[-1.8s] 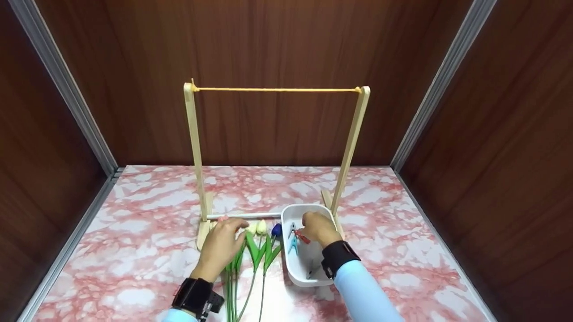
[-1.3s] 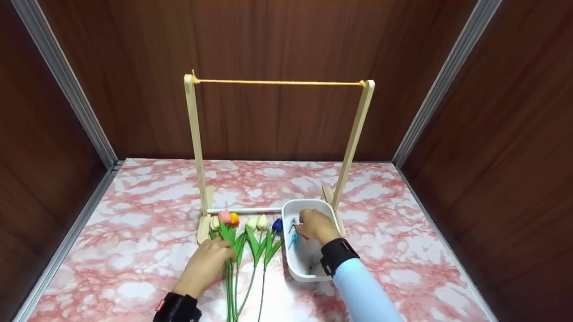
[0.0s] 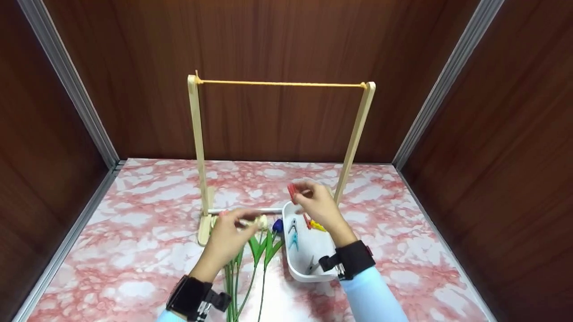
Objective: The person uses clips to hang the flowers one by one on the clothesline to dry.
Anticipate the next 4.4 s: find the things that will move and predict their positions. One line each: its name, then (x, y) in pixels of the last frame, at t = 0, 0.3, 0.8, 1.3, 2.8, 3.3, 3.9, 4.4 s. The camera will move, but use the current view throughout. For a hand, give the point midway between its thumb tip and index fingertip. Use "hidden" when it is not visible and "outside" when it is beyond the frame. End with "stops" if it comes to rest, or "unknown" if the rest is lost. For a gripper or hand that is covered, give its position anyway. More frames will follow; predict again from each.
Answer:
red clothespin: (293, 192) (278, 187) (266, 192) (261, 189) (252, 198) (244, 196) (238, 193) (232, 186)
pink tulip: (231, 258) (231, 258) (231, 258) (231, 258) (231, 258) (231, 258) (227, 255) (226, 217)
left hand: (266, 216) (269, 188) (274, 189) (271, 186) (254, 177) (245, 176) (240, 175) (233, 169)
right hand: (296, 189) (286, 185) (275, 198) (274, 198) (263, 216) (237, 263) (231, 266) (233, 225)

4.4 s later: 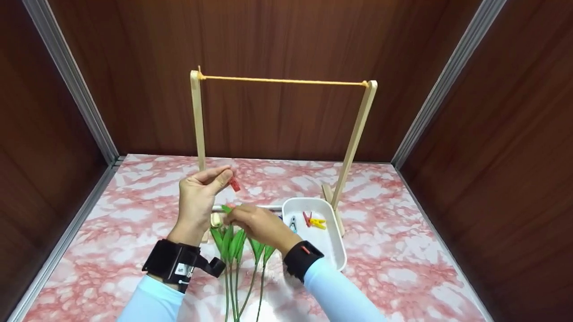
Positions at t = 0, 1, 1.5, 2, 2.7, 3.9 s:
red clothespin: (234, 182) (199, 55) (200, 60) (205, 71) (209, 77) (207, 71)
pink tulip: (230, 211) (237, 144) (225, 138) (218, 139) (216, 140) (218, 134)
left hand: (234, 165) (196, 32) (197, 36) (204, 50) (212, 56) (207, 51)
right hand: (233, 221) (239, 126) (224, 119) (217, 121) (217, 121) (218, 115)

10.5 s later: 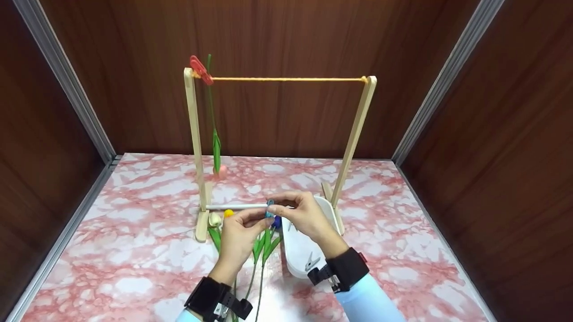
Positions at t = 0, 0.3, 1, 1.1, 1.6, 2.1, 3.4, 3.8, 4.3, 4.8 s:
light blue clothespin: (269, 210) (273, 212) (276, 212) (276, 213) (278, 214) (281, 215) (286, 152) (273, 94) (251, 58) (242, 60)
blue tulip: (264, 259) (264, 259) (264, 259) (264, 259) (267, 257) (267, 256) (249, 148) (240, 127) stops
left hand: (276, 212) (273, 208) (258, 264) (261, 268) (269, 270) (272, 269) (255, 140) (246, 121) stops
right hand: (272, 201) (277, 196) (282, 196) (281, 197) (283, 198) (287, 198) (295, 135) (283, 77) (260, 37) (249, 39)

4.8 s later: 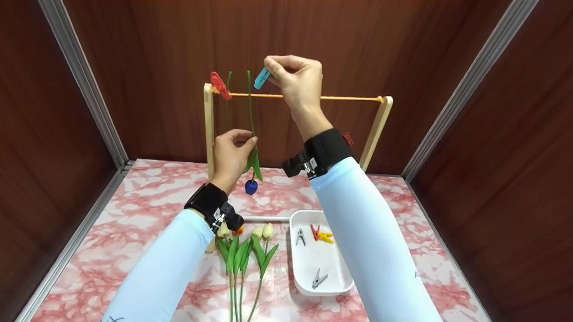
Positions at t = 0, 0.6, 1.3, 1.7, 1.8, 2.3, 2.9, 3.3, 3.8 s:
light blue clothespin: (261, 78) (251, 95) (250, 96) (249, 98) (250, 98) stops
left hand: (259, 133) (259, 134) (258, 134) (258, 133) (257, 134) (255, 134) (247, 133) (246, 139) (246, 170)
right hand: (270, 58) (258, 76) (257, 82) (256, 83) (257, 83) (262, 81) (287, 88) (307, 126) (320, 175)

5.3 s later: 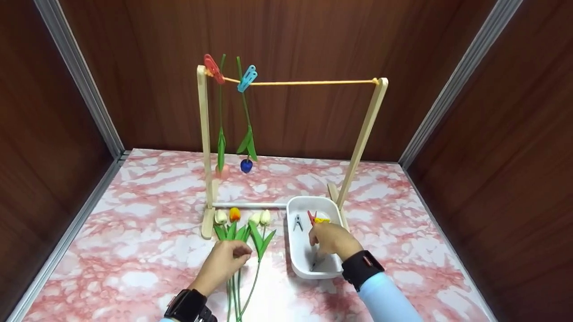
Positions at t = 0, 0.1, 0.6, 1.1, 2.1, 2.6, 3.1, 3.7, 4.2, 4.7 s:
gray clothespin: (317, 259) (317, 259) (314, 260) (314, 244) (286, 218) (283, 212) (283, 211) (295, 205) (300, 208) (306, 208)
left hand: (256, 252) (256, 254) (259, 259) (263, 253) (289, 216) (288, 216) (284, 214) (263, 240) (269, 259) (272, 264)
right hand: (323, 247) (324, 250) (327, 256) (320, 241) (290, 212) (286, 207) (285, 203) (302, 190) (308, 193) (313, 195)

